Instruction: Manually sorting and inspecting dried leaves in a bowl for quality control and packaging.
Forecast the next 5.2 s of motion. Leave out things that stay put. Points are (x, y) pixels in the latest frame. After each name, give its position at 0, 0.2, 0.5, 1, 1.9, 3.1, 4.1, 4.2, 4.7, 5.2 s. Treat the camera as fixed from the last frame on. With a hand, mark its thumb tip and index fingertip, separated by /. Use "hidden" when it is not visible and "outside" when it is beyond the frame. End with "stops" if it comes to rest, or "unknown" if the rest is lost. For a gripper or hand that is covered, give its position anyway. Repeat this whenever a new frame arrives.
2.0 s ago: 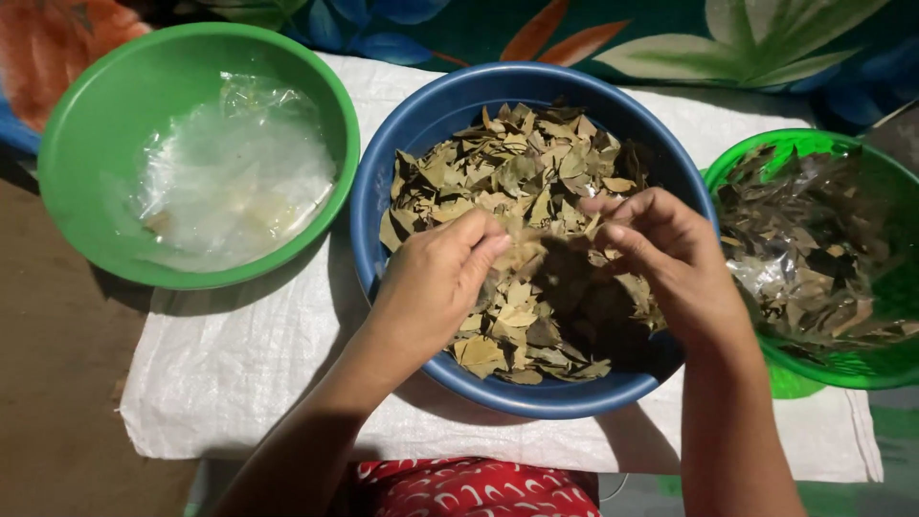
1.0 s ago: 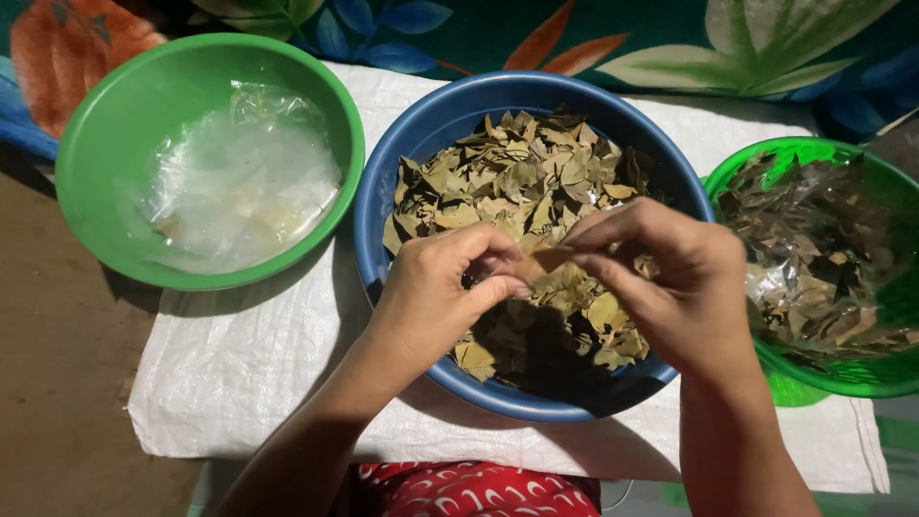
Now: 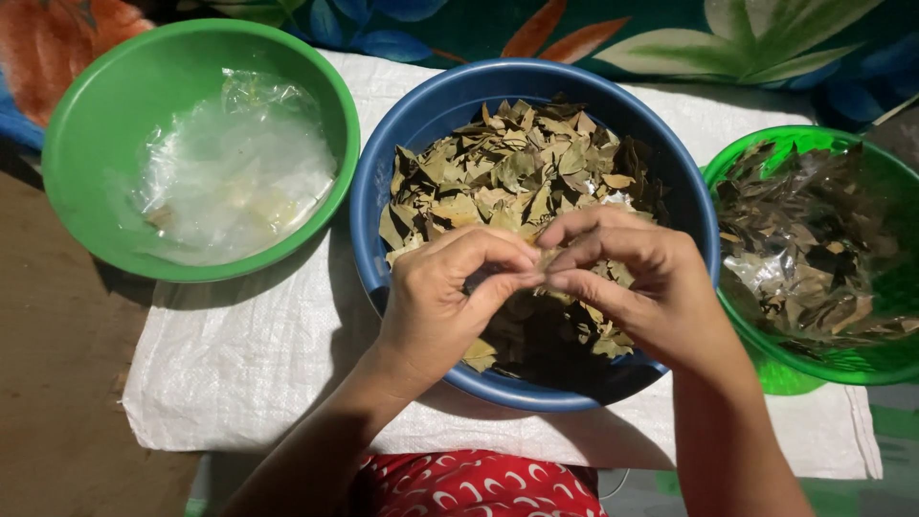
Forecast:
small clear plastic bag with leaves: (534, 269) (527, 268) (528, 267) (519, 251) (523, 264) (516, 263) (527, 264) (525, 264) (539, 268) (535, 267)
yellow-brown dried leaf piece: hidden hidden hidden hidden (552, 226) (562, 231) (538, 261) hidden hidden hidden
left hand: (539, 278)/(530, 267) (545, 279)/(528, 253) (513, 271)/(521, 264) (504, 269)/(512, 242) (511, 270)/(514, 240) (515, 274)/(515, 246) (535, 281)/(525, 205) (531, 291)/(533, 236) (506, 280)/(514, 272) (515, 285)/(517, 267)
right hand: (551, 282)/(550, 283) (557, 268)/(568, 253) (579, 202)/(580, 200) (559, 252)/(540, 230) (572, 224)/(578, 224) (593, 234)/(593, 221) (551, 262)/(543, 257) (560, 257)/(562, 253) (603, 257)/(581, 258) (624, 286)/(604, 281)

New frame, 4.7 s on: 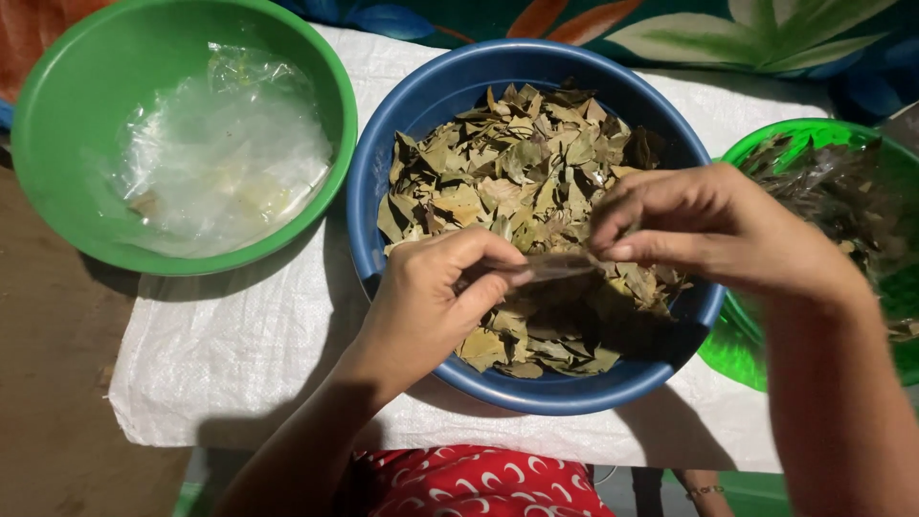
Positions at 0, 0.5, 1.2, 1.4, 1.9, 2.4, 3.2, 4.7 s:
small clear plastic bag with leaves: (546, 267) (542, 267) (543, 254) (548, 263) (554, 273) (552, 275) (560, 290) (535, 253)
olive green dried leaf: hidden hidden (605, 224) (614, 234) (575, 257) (585, 260) (559, 286) hidden
left hand: (511, 279)/(520, 272) (520, 285)/(524, 266) (517, 278)/(529, 258) (521, 282)/(529, 265) (536, 288)/(546, 264) (527, 290)/(548, 267) (540, 290)/(547, 287) (511, 275)/(521, 267)
right hand: (614, 258)/(590, 258) (630, 284)/(609, 278) (649, 261)/(603, 211) (649, 270)/(626, 213) (612, 283)/(578, 273) (629, 246)/(614, 244) (596, 300)/(576, 282) (616, 233)/(625, 232)

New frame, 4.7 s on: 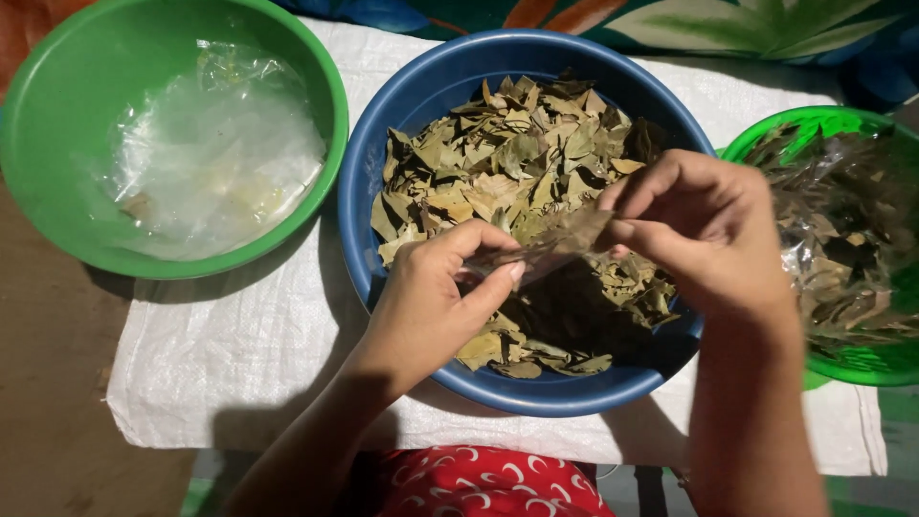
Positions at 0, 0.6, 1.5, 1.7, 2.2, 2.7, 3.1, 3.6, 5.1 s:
small clear plastic bag with leaves: (534, 250) (536, 249) (541, 254) (546, 245) (551, 246) (551, 248) (555, 259) (554, 252) (547, 230)
left hand: (510, 273)/(520, 264) (512, 271)/(522, 245) (520, 265)/(534, 242) (511, 263)/(532, 245) (517, 253)/(535, 261) (517, 257)/(533, 273) (520, 266)/(536, 265) (507, 262)/(524, 250) (499, 229)/(520, 219)
right hand: (618, 228)/(627, 227) (613, 218)/(622, 193) (593, 246)/(591, 228) (622, 224)/(618, 217) (626, 216)/(624, 208) (623, 226)/(621, 217) (629, 221)/(628, 214) (631, 217)/(628, 208) (635, 190)/(635, 171)

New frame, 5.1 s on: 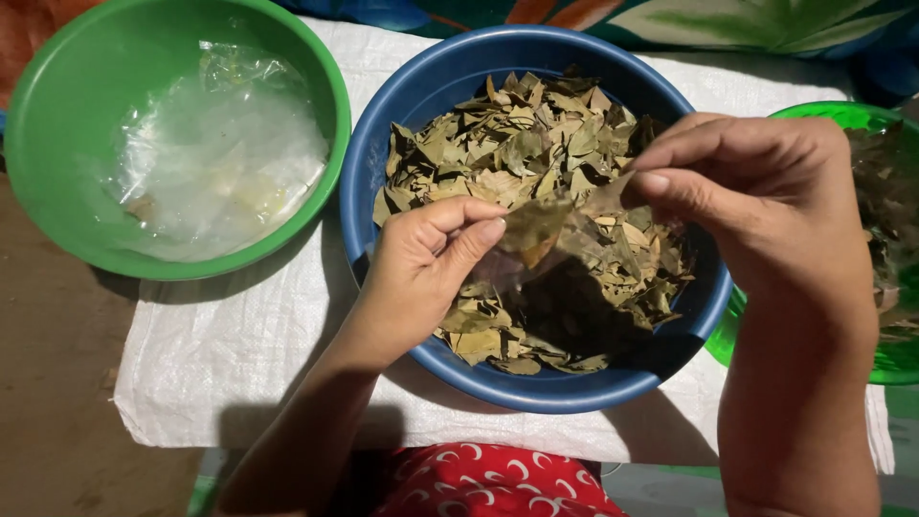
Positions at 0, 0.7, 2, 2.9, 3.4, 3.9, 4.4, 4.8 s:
small clear plastic bag with leaves: (549, 230) (535, 246) (539, 268) (501, 204) (503, 216) (503, 222) (498, 221) (506, 235)
grey-green dried leaf: hidden hidden hidden hidden (572, 143) (533, 195) (532, 209) (511, 219)
left hand: (500, 229)/(521, 219) (534, 245)/(545, 224) (526, 273)/(530, 256) (492, 230)/(495, 193) (498, 238)/(512, 207) (496, 234)/(506, 197) (495, 230)/(505, 198) (507, 241)/(516, 196)
right hand: (636, 189)/(636, 170) (546, 247)/(566, 233) (537, 266)/(554, 259) (556, 189)/(563, 186) (568, 128)/(596, 113) (529, 189)/(545, 182) (557, 197)/(546, 175) (523, 216)/(533, 205)

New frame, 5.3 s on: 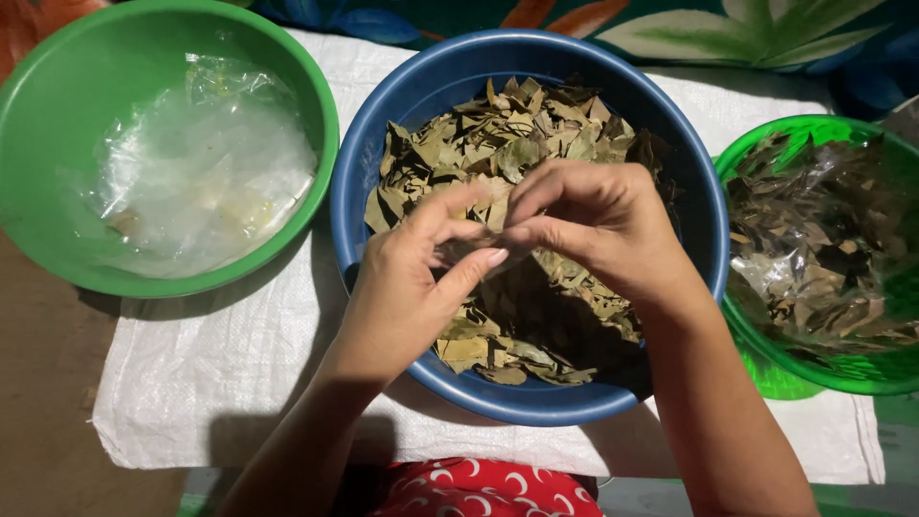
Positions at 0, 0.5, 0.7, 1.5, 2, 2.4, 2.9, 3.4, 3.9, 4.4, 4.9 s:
small clear plastic bag with leaves: (485, 248) (453, 242) (451, 249) (492, 267) (509, 271) (512, 267) (516, 276) (515, 282) (499, 282) (803, 327) (784, 314)
small olive-brown dried leaf: hidden hidden hidden (552, 227) (549, 250) (546, 245) (530, 264) hidden hidden hidden hidden
left hand: (498, 257)/(495, 190) (452, 254)/(458, 248) (458, 257)/(461, 258) (493, 279)/(505, 237) (506, 290)/(520, 245) (504, 292)/(518, 243) (514, 296)/(530, 226) (523, 292)/(528, 263) (511, 296)/(508, 266) (481, 337)/(474, 318) (484, 343)/(480, 318)
right hand: (514, 232)/(513, 228) (467, 332)/(471, 301) (492, 322)/(479, 307) (590, 220)/(587, 201) (570, 248)/(569, 238) (576, 240)/(577, 243) (539, 270)/(542, 257) (521, 280)/(544, 270) (524, 283)/(522, 281) (835, 337)/(845, 324) (804, 314)/(820, 304)

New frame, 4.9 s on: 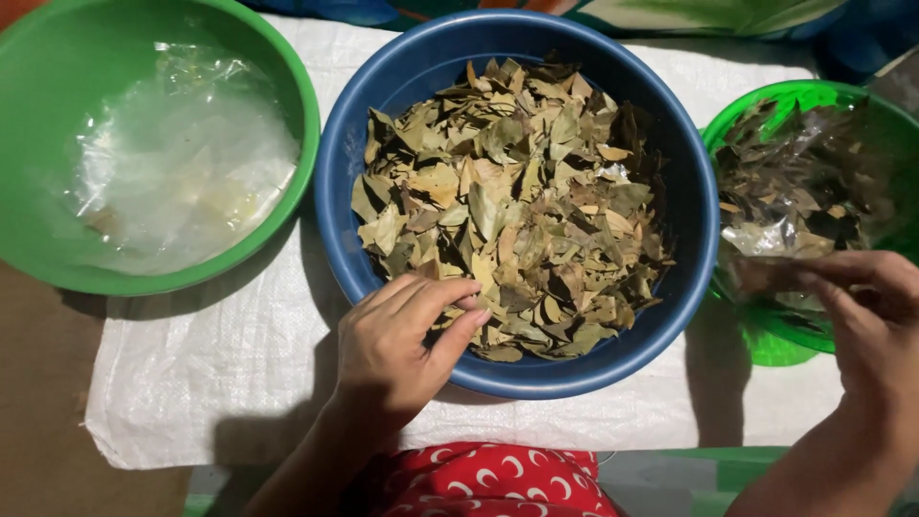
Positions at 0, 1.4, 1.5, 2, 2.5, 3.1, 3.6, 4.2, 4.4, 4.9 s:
small clear plastic bag with leaves: (778, 277) (773, 275) (773, 275) (789, 274) (779, 244) hidden hidden hidden hidden hidden
thin dried leaf piece: hidden hidden hidden hidden hidden hidden hidden (568, 222) (573, 228) (575, 199)
left hand: (484, 315)/(479, 290) (485, 309)/(477, 290) (486, 310)/(476, 289) (488, 312)/(479, 290) (490, 313)/(480, 291) (491, 308)/(481, 292) (255, 193)/(242, 172) (257, 194)/(205, 142) (248, 237)/(215, 183) (201, 130)/(192, 100)
right hand: (798, 276)/(814, 265) (765, 289)/(748, 271) (755, 289)/(752, 271) (786, 255)/(810, 227) (821, 255)/(807, 224) (834, 197)/(842, 176) (526, 336)/(510, 271) (584, 236)/(575, 214) (581, 236)/(588, 225) (585, 204)/(594, 195)

